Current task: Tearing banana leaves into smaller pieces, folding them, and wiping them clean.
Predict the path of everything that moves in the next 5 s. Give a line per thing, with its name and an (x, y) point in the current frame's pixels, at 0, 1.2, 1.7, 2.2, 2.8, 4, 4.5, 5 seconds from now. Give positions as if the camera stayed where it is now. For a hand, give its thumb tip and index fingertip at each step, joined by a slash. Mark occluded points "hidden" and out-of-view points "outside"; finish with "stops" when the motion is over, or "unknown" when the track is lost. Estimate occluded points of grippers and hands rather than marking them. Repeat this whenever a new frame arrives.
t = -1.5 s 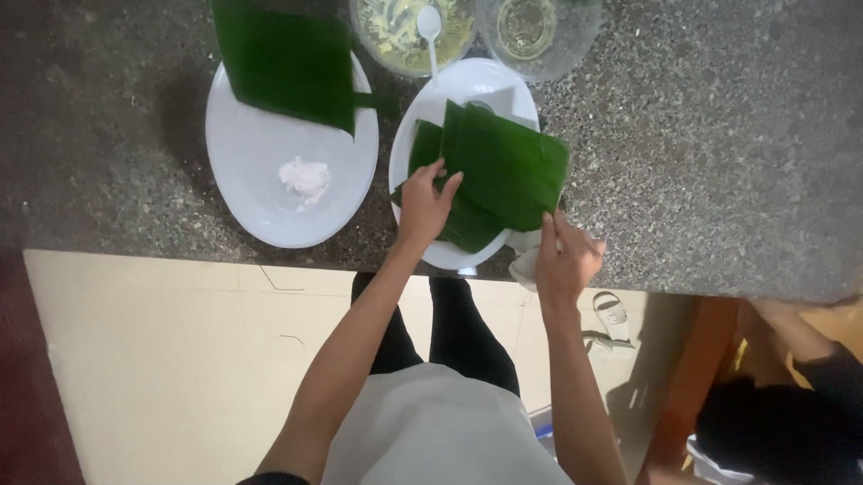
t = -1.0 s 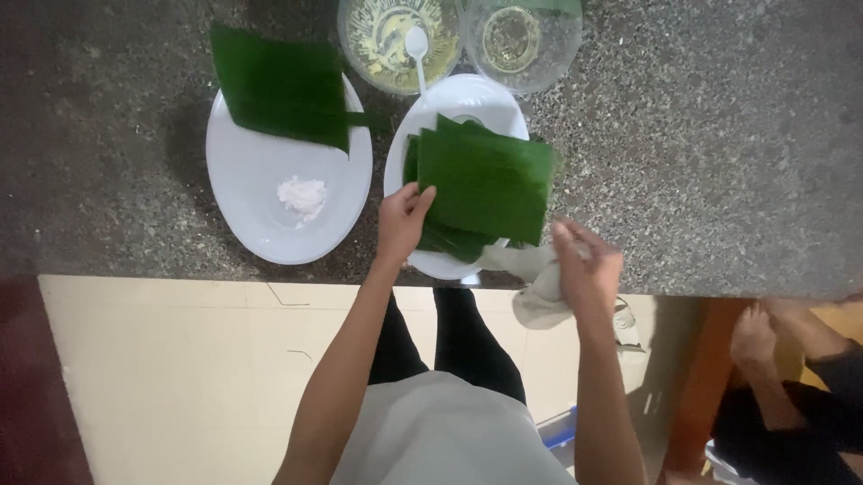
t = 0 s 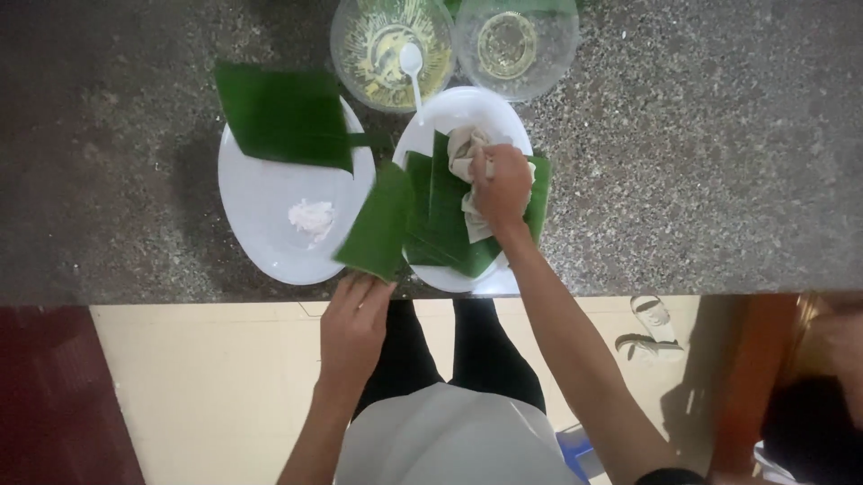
pale wiping cloth: (475, 175) (470, 175) (522, 260) (522, 260) (533, 249) (566, 202) (487, 199) (482, 174)
green banana leaf piece: (376, 224) (428, 250) (283, 120) (277, 116) stops
green banana leaf piece: (456, 216) hidden (491, 173) (501, 181) (476, 208) (465, 239) (474, 192) (455, 231)
left hand: (386, 288)/(396, 279) (399, 291)/(413, 286) (231, 130)/(222, 131) (451, 187)/(427, 176) (438, 215)/(428, 216) (460, 304)/(468, 295) (439, 236)/(445, 238) (433, 267)/(439, 256)
right hand: (477, 148)/(485, 154) (485, 135)/(498, 139) (525, 207)/(578, 198) (535, 224)/(542, 220) (536, 220)/(553, 207) (586, 191)/(593, 190) (481, 227)/(483, 218) (498, 163)/(501, 160)

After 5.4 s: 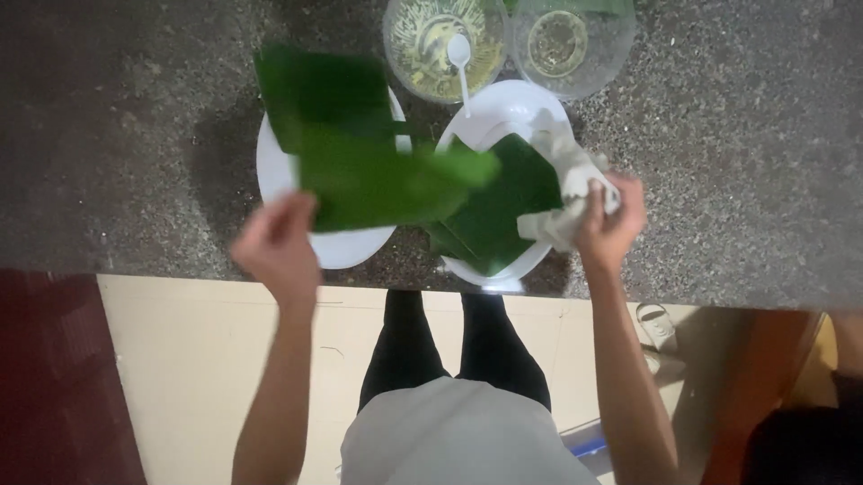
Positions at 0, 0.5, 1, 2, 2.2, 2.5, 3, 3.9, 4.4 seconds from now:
pale wiping cloth: (569, 195) (579, 248) (571, 257) (568, 245) (564, 237) (553, 235) (571, 248) (526, 172) (682, 237)
green banana leaf piece: (384, 178) (322, 101) stops
green banana leaf piece: (496, 205) (496, 205) (496, 205) (496, 205) (494, 199) (494, 199) (500, 188) (462, 217) (537, 226)
left hand: (313, 196)/(309, 199) (409, 187)/(391, 177) (404, 175)/(403, 165) (459, 235)/(444, 240) (478, 226)/(446, 236) (468, 219)/(442, 227) (456, 197)/(450, 199) (431, 226)/(421, 228) (483, 262)/(497, 256)
right hand: (596, 180)/(599, 179) (608, 240)/(612, 240) (601, 249)/(604, 251) (599, 228)/(601, 228) (591, 220)/(593, 224) (578, 222)/(581, 223) (577, 243)/(589, 241) (535, 179)/(539, 177) (710, 233)/(703, 235)

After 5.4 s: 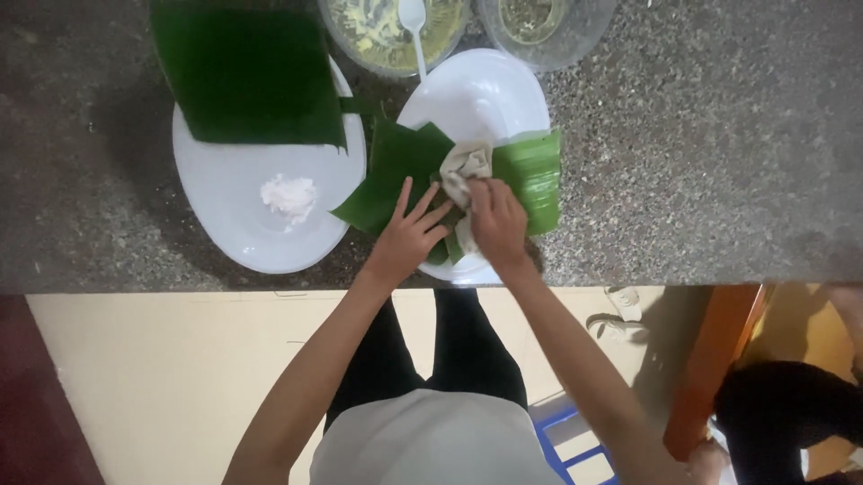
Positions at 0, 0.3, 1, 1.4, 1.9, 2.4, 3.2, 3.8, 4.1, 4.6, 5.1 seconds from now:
pale wiping cloth: (467, 178) (519, 167) (627, 238) (597, 242) (575, 249) (557, 256) (592, 280) (424, 169) (444, 158) (501, 160) (461, 185)
green banana leaf piece: (512, 189) (484, 197) (418, 194) (241, 73) (255, 76) stops
green banana leaf piece: (399, 178) (399, 178) (399, 178) (399, 178) (399, 178) (442, 198) (549, 193) (486, 189) (473, 193) (447, 218) (410, 207)
left hand: (447, 228)/(444, 230) (450, 230)/(449, 228) (277, 208)/(263, 207) (167, 55)/(152, 46) (382, 238)/(361, 255) (445, 203)/(423, 188) (511, 151)/(501, 151) (413, 199)/(413, 202) (418, 197)/(417, 198) (391, 234)/(386, 236) (369, 224)/(361, 225)
right hand: (471, 193)/(471, 182) (543, 155)/(543, 149) (677, 231)/(668, 251) (637, 233)/(632, 242) (610, 233)/(610, 236) (592, 244)/(594, 244) (622, 263)/(624, 261) (424, 208)/(420, 191) (454, 165)/(459, 161) (521, 153)/(521, 142) (481, 210)/(482, 203)

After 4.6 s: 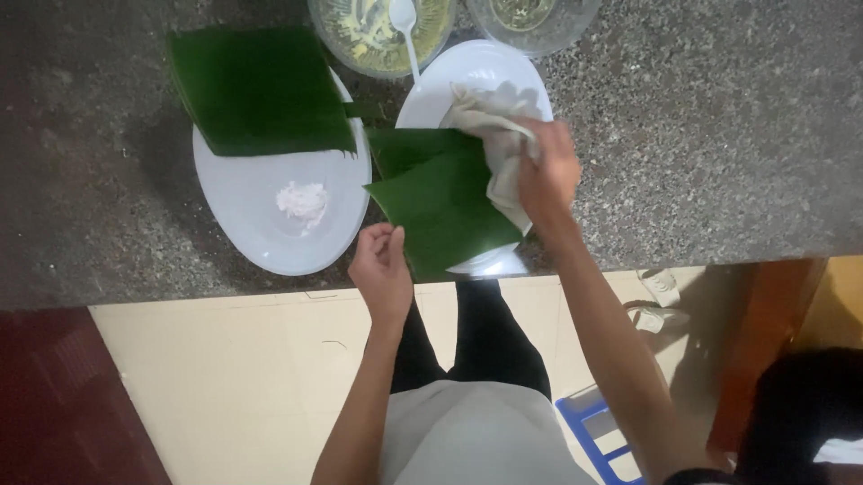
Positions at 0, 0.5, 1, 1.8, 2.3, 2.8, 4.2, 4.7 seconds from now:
pale wiping cloth: (502, 148) (467, 177) (515, 194) (454, 176) (574, 161) (594, 232) (562, 240) (568, 241)
green banana leaf piece: (442, 209) (408, 200) (367, 178) (489, 171) (479, 193) (243, 135) (270, 89) (270, 89)
green banana leaf piece: (415, 148) (415, 148) (415, 148) (415, 148) (415, 148) (415, 148) (417, 196) (472, 215)
left hand: (397, 230)/(393, 232) (376, 221)/(369, 223) (325, 266)/(327, 270) (435, 217)/(438, 217) (432, 220)/(434, 216) (161, 163)/(148, 165) (415, 225)/(406, 233) (511, 276)/(495, 234)
right hand: (521, 139)/(521, 128) (489, 200)/(489, 193) (532, 192)/(537, 186) (470, 176)/(474, 170) (601, 160)/(613, 143) (627, 228)/(625, 221) (592, 222)/(597, 213) (598, 232)/(601, 221)

